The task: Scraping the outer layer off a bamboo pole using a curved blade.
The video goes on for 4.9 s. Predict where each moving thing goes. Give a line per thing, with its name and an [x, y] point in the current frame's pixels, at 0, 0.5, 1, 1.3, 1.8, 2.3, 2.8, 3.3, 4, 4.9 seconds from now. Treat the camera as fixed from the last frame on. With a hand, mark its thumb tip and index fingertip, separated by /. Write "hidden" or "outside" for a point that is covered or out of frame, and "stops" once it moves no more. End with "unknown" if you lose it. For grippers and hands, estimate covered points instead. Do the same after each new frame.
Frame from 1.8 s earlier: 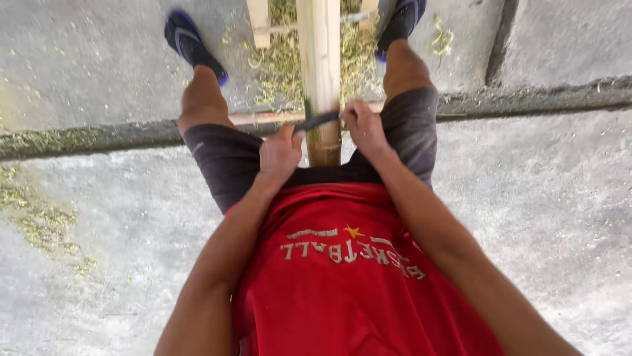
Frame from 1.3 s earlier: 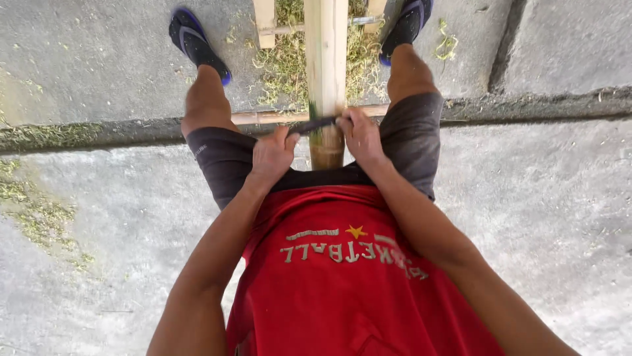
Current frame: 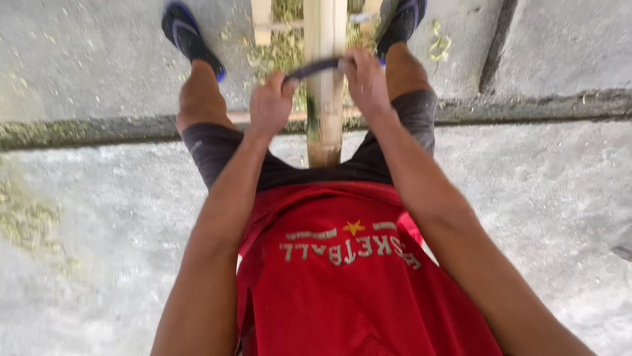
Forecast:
curved dark metal blade: [315, 67] [315, 85] [290, 62] [300, 75] [302, 71] [309, 2] outside outside outside outside
left hand: [295, 85]/[287, 90] [295, 87]/[286, 90] [268, 90]/[266, 98] [265, 87]/[263, 94] [276, 88]/[269, 92] [285, 16]/[274, 25] outside outside outside [276, 2]/[266, 10]
right hand: [344, 72]/[349, 71] [342, 75]/[349, 72] [352, 94]/[357, 74] [350, 85]/[358, 64] [336, 64]/[337, 50] outside outside outside outside outside

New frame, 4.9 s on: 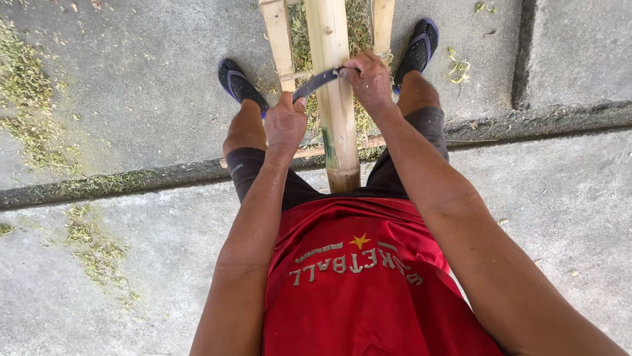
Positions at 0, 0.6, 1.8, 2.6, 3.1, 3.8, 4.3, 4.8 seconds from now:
curved dark metal blade: [317, 81] [319, 123] outside outside [312, 12] [306, 1] outside outside
left hand: [302, 97]/[294, 103] [302, 141]/[293, 144] outside/[275, 8] outside [289, 40]/[282, 37] [263, 7]/outside outside outside
right hand: [342, 67]/[345, 69] [341, 115]/[344, 113] unknown

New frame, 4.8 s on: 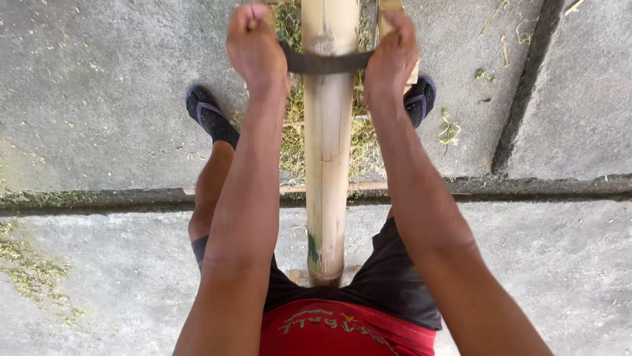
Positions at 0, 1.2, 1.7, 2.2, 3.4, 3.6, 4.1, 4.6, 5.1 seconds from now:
curved dark metal blade: [327, 64] [340, 35] [333, 87] [332, 66] [344, 74] [335, 136] [341, 83] [353, 27] [344, 58]
left hand: [263, 19]/[267, 18] [274, 65]/[280, 62] [282, 34]/[278, 23] [285, 5]/[286, 16] [282, 59]/[286, 60] [282, 74]/[280, 81] [282, 27]/[284, 33] [290, 9]/outside [292, 14]/[286, 5]
right hand: [394, 38]/[385, 19] [396, 63]/[392, 51] [397, 59]/[399, 42] [403, 48]/[412, 26] [398, 42]/[384, 45] [392, 43]/[382, 48] [407, 42]/[409, 24] [413, 47]/[416, 29] [408, 43]/[413, 24]

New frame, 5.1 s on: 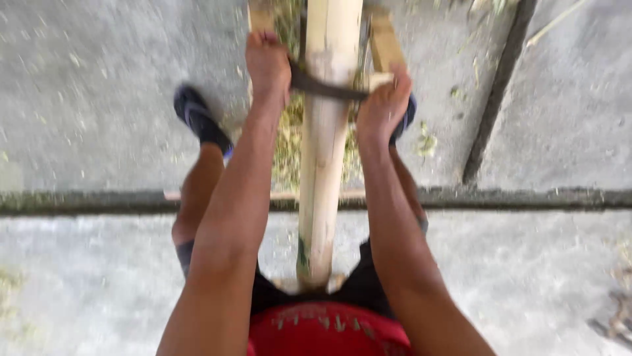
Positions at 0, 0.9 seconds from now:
curved dark metal blade: [328, 90] [333, 102]
left hand: [281, 50]/[276, 42] [276, 79]/[275, 82]

